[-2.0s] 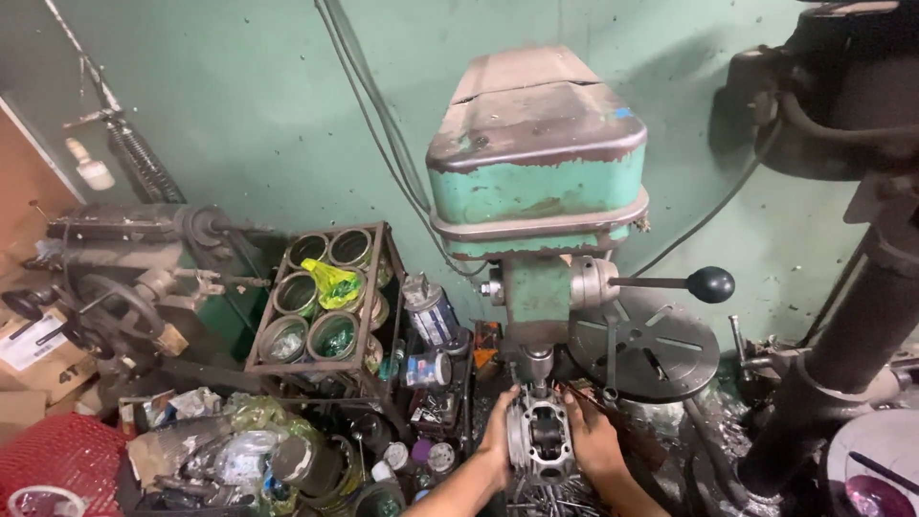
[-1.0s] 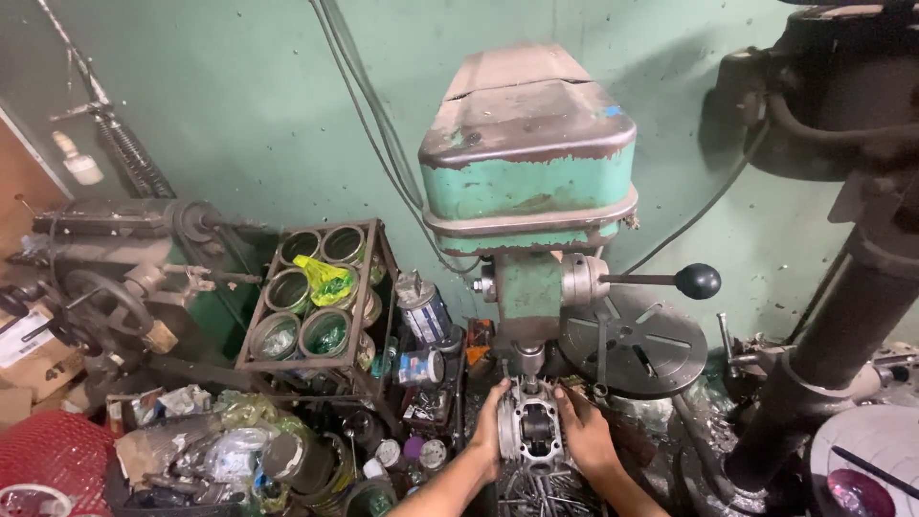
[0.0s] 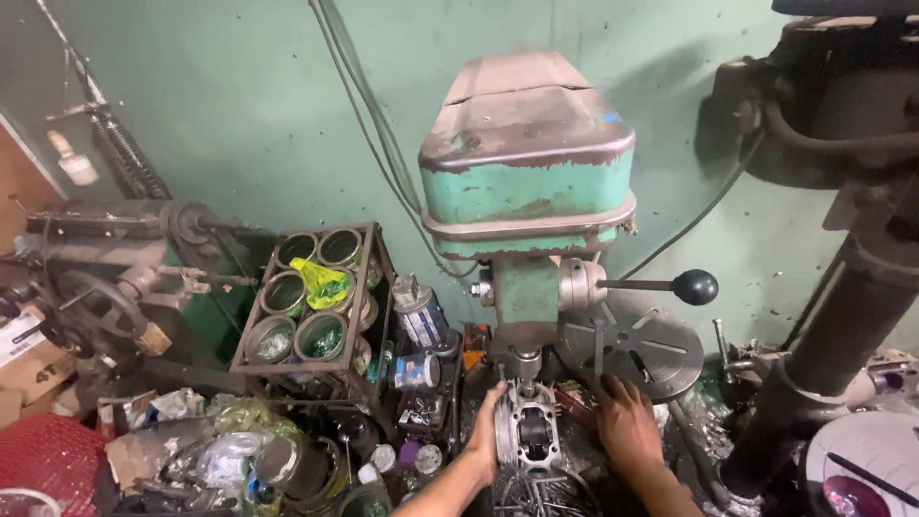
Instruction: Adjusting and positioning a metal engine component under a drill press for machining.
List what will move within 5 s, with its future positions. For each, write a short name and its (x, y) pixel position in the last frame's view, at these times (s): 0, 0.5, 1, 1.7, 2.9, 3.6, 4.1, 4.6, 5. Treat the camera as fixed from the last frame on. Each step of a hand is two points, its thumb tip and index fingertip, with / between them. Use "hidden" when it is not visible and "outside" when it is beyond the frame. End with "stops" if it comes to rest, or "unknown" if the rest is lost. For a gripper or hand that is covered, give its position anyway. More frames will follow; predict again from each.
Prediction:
steel combination wrench: (599, 352) (599, 352) (706, 360) (629, 440) (629, 436) (552, 475) (614, 393) (621, 389) (582, 450)
right hand: (601, 405)/(589, 372) (597, 408)/(588, 372) (682, 346)/(672, 356) (628, 425)/(607, 415) (630, 421)/(606, 412) (535, 465)/(524, 456) (632, 376)/(605, 393) (658, 360)/(626, 367) (595, 435)/(571, 426)

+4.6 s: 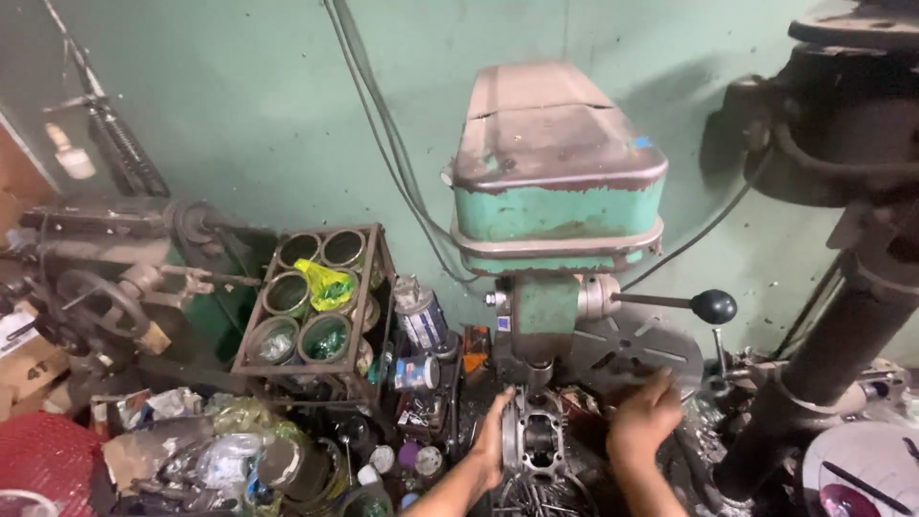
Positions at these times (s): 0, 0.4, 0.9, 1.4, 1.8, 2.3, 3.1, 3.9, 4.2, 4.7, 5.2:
steel combination wrench: (629, 398) (595, 461) (601, 352) (623, 420) (538, 461) (607, 404) (589, 373) (605, 432) (627, 453) (603, 379) (596, 382)
left hand: (508, 386)/(504, 395) (501, 389)/(516, 394) (503, 386)/(508, 394) (510, 386)/(506, 396) (512, 387)/(538, 421) (500, 392)/(517, 397) (504, 386)/(527, 401) (514, 387)/(543, 414) (513, 387)/(543, 411) (506, 388)/(519, 391) (510, 386)/(513, 393)
right hand: (664, 370)/(632, 376) (606, 443)/(581, 434) (606, 365)/(587, 373) (641, 413)/(625, 414) (523, 457)/(522, 444) (622, 394)/(595, 414) (612, 352)/(589, 369) (620, 419)/(579, 426) (637, 436)/(606, 426) (609, 362)/(593, 381) (614, 361)/(594, 383)

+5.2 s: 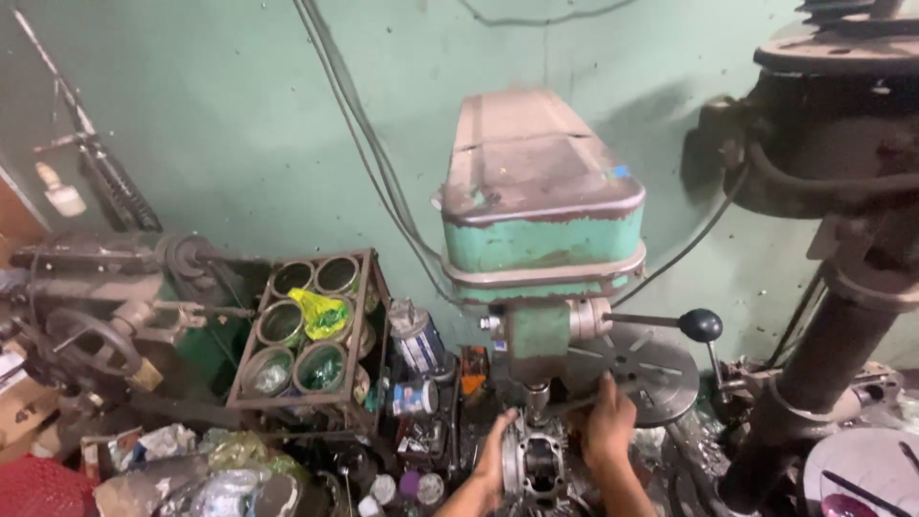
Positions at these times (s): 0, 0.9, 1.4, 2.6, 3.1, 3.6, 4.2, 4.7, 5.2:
steel combination wrench: (595, 398) (607, 344) (625, 363) stops
left hand: (508, 407)/(511, 413) (511, 403)/(536, 425) (512, 422)/(524, 425) (538, 386)/(525, 384) (532, 385)/(525, 399) (530, 388)/(526, 400) (528, 393)/(522, 406) stops
right hand: (610, 377)/(591, 401) (634, 336)/(622, 347) (553, 448)/(559, 434) (558, 456)/(553, 450) (556, 453)/(550, 447) (555, 452)/(549, 445) (551, 455)/(558, 442) (555, 454)/(550, 445) (555, 453)/(567, 440)

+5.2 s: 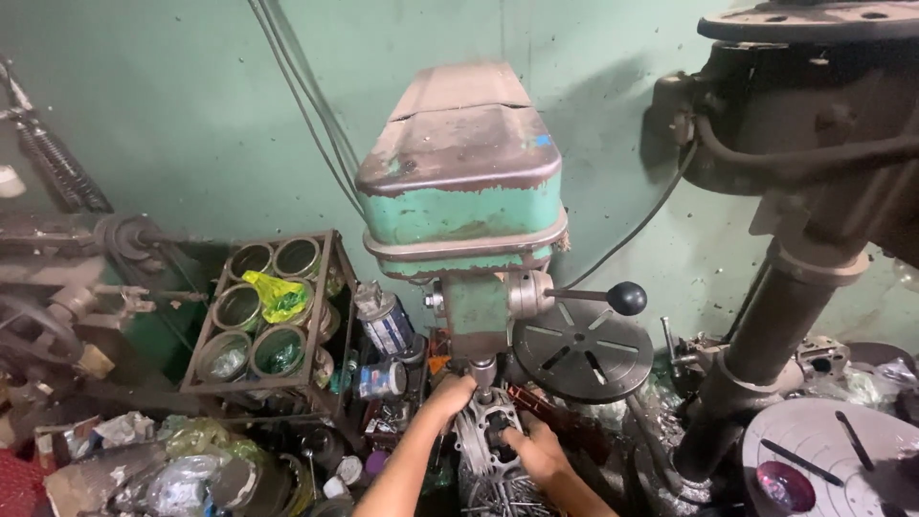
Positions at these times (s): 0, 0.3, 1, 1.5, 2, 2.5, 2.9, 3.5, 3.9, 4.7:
metal engine cylinder head: (490, 432) (489, 432) (491, 432) (490, 431) (489, 428) (492, 433) (483, 426) (509, 435) (514, 437) (489, 430)
left hand: (480, 372)/(478, 388) (476, 374)/(477, 389) (474, 376)/(475, 389) (478, 373)/(480, 384) (472, 378)/(474, 383) (498, 404)/(478, 417) (780, 515)/(787, 469) outside/(783, 493) outside/(787, 492) (442, 375)/(445, 380)
right hand: (504, 427)/(520, 415) (503, 428)/(503, 420) (502, 426)/(523, 416) (504, 425)/(513, 414) (504, 431)/(503, 422) (509, 432)/(530, 413) (484, 488)/(503, 466) (528, 434)/(546, 418) (531, 437)/(549, 420) (503, 431)/(511, 421)

